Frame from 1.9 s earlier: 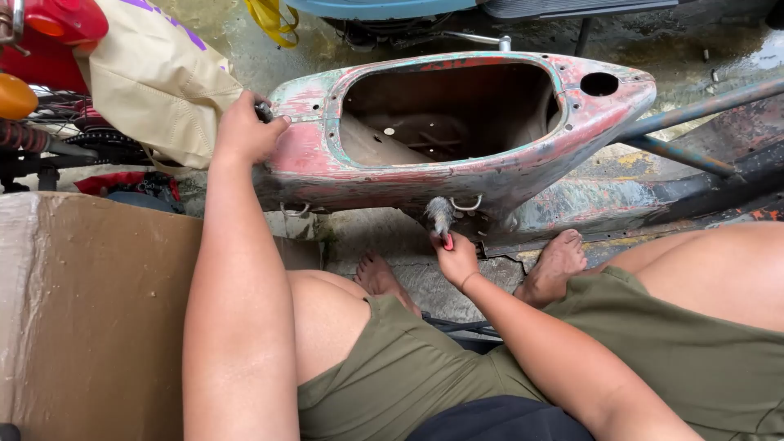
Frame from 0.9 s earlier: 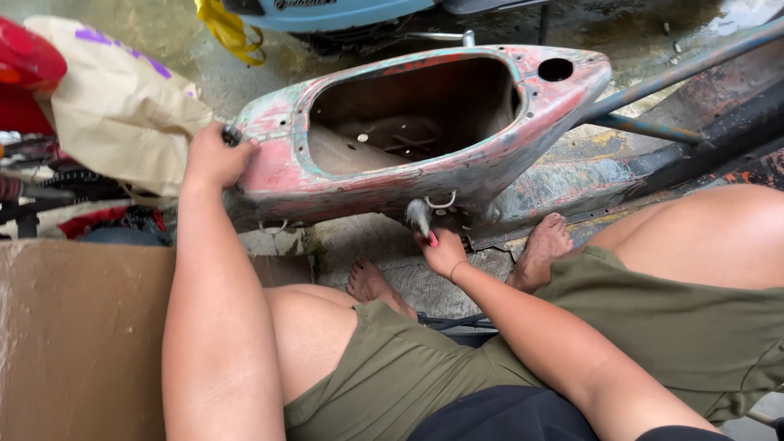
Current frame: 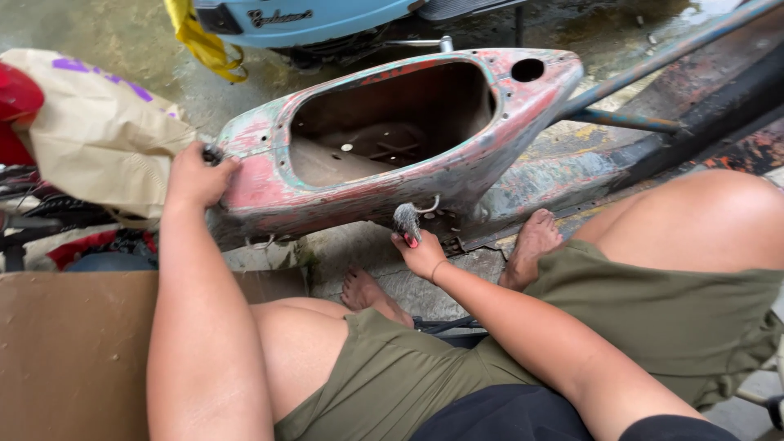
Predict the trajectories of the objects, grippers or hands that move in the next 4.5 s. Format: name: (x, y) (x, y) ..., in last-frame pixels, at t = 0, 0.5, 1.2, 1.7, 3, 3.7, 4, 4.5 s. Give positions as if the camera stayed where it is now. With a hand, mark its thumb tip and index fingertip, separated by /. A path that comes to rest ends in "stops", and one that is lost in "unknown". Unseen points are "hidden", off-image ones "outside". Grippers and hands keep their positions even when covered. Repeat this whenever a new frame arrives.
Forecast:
wire brush with red handle: (409, 228) (403, 230) (524, 162) (481, 192) (453, 203) (496, 182) (442, 202) (459, 204)
left hand: (236, 160)/(217, 157) (233, 162)/(212, 157) (241, 162)/(206, 143) (239, 164)/(208, 151) stops
right hand: (395, 238)/(404, 253) (405, 248)/(414, 252) (552, 147)/(558, 145) (513, 192)/(491, 174) (513, 195)/(446, 183) (538, 176)/(521, 169) (486, 199)/(489, 193) (501, 200)/(505, 193)

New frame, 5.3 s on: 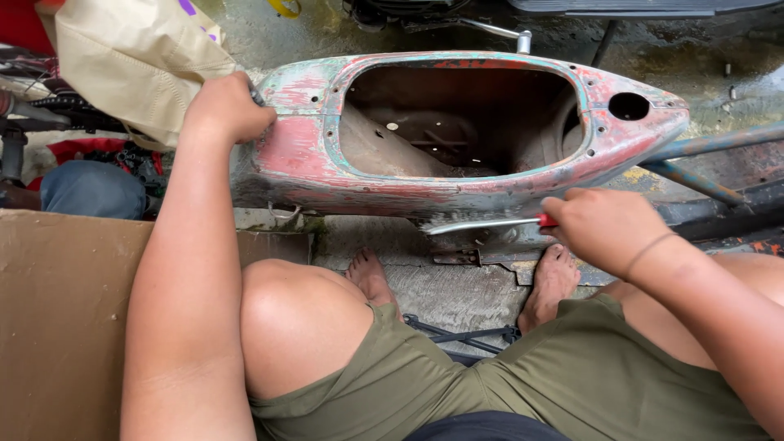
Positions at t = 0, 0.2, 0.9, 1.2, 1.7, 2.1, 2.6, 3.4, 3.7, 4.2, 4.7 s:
wire brush with red handle: (511, 222) (522, 219) (513, 227) (528, 223) (514, 227) (562, 212) (561, 197) (672, 100) (682, 107) (630, 84) (605, 106)
left hand: (261, 113)/(245, 102) (279, 104)/(245, 97) (277, 109)/(250, 96) (276, 109)/(249, 97) (280, 106)/(248, 98) (280, 107)/(249, 97) stops
right hand: (551, 224)/(565, 223) (566, 221)/(579, 222) (549, 233)/(549, 224) (579, 224)/(580, 216) (566, 227)/(557, 221) (611, 202)/(612, 188) (613, 181)/(589, 172) (709, 129)/(722, 112) (731, 135)/(740, 105) (671, 89)/(692, 97) (661, 86)/(677, 98)

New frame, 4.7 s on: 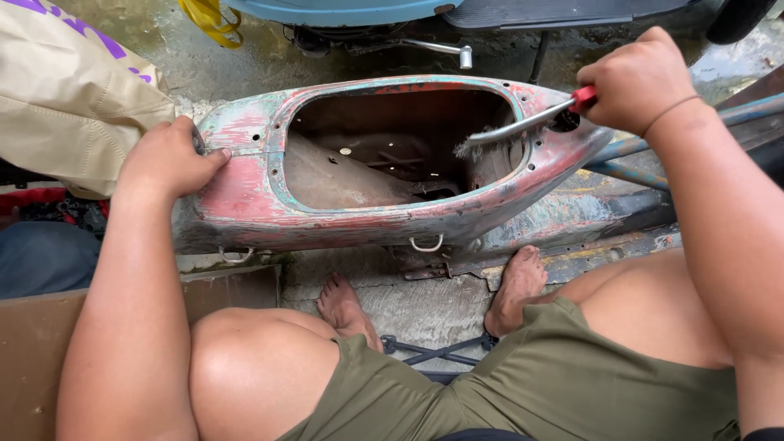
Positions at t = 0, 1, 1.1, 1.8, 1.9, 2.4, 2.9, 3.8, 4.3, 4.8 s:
wire brush with red handle: (545, 116) (554, 117) (548, 119) (546, 118) (515, 135) (562, 137) (521, 163) (535, 164) (499, 172) (498, 162)
right hand: (592, 94)/(607, 104) (596, 106)/(620, 114) (586, 110)/(615, 114) (588, 116)/(608, 121) (548, 126)/(572, 127) (593, 157)/(624, 147) (556, 185)/(539, 163) (576, 185)/(547, 152) (538, 192)/(520, 179) (528, 184)/(508, 159)

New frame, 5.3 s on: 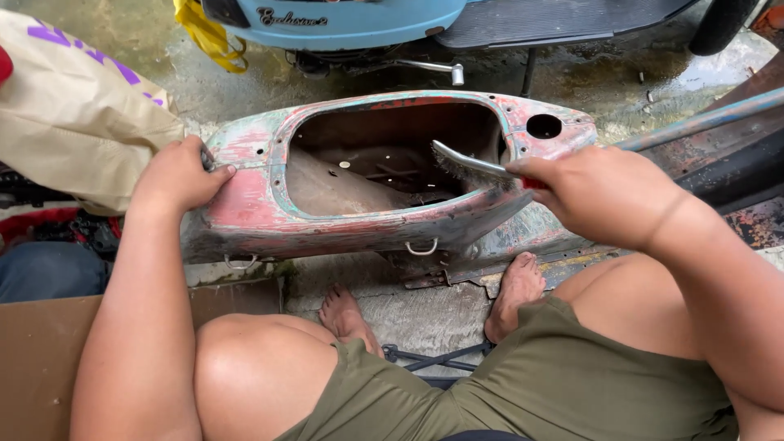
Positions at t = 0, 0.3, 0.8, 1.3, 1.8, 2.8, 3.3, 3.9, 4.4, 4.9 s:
wire brush with red handle: (500, 172) (495, 175) (489, 172) (486, 161) (453, 169) (473, 127) (475, 156) (480, 155) (491, 157) (492, 154)
right hand: (530, 193)/(514, 170) (525, 195)/(510, 176) (522, 194)/(512, 177) (513, 187)/(499, 157) (487, 200)/(467, 171) (506, 160)/(495, 132) (514, 175)/(496, 156) (520, 181)/(501, 160) (530, 181)/(517, 163) (532, 180)/(522, 163)

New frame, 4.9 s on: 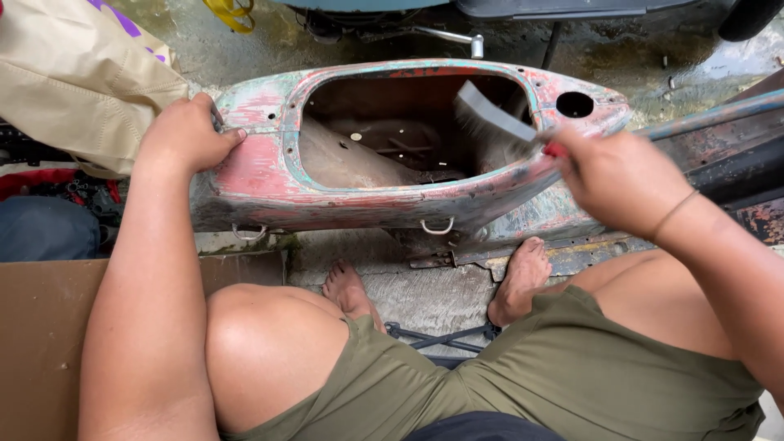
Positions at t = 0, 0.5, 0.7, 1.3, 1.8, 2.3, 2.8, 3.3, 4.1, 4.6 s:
wire brush with red handle: (521, 130) (504, 147) (496, 153) (525, 127) (524, 117) (514, 124) (496, 134) (506, 145) (525, 130) (533, 119)
right hand: (562, 160)/(552, 141) (547, 183)/(526, 156) (534, 188)/(521, 163) (562, 167)/(553, 145) (551, 162)/(550, 134) (549, 170)/(531, 135) (558, 168)/(525, 141) (551, 200)/(533, 165) (549, 169)/(546, 164) (553, 154)/(549, 142)

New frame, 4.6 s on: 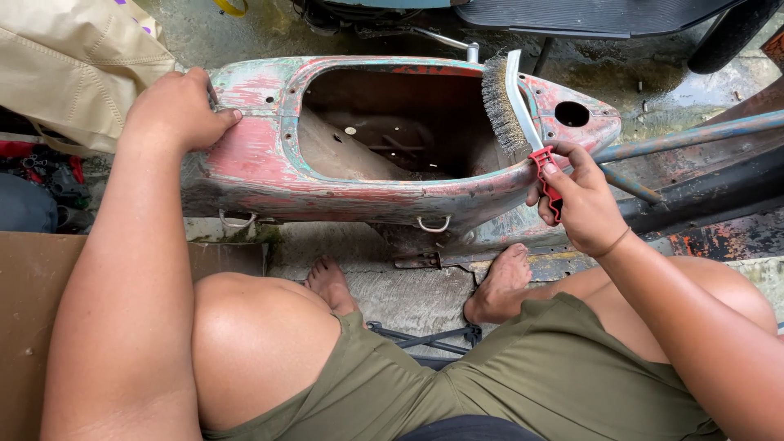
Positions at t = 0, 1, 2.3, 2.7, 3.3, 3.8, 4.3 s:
wire brush with red handle: (529, 130) (519, 134) (502, 235) (484, 237) (474, 236) (496, 236) (484, 237)
left hand: (235, 114)/(199, 94) (283, 98)/(254, 79) (258, 118)/(238, 87) (253, 121)/(233, 86) stops
right hand: (547, 165)/(543, 153) (538, 184)/(535, 158) (535, 248)/(544, 244) (524, 250)/(528, 243) (515, 248)/(517, 241) (538, 248)/(543, 244) (529, 250)/(531, 244)

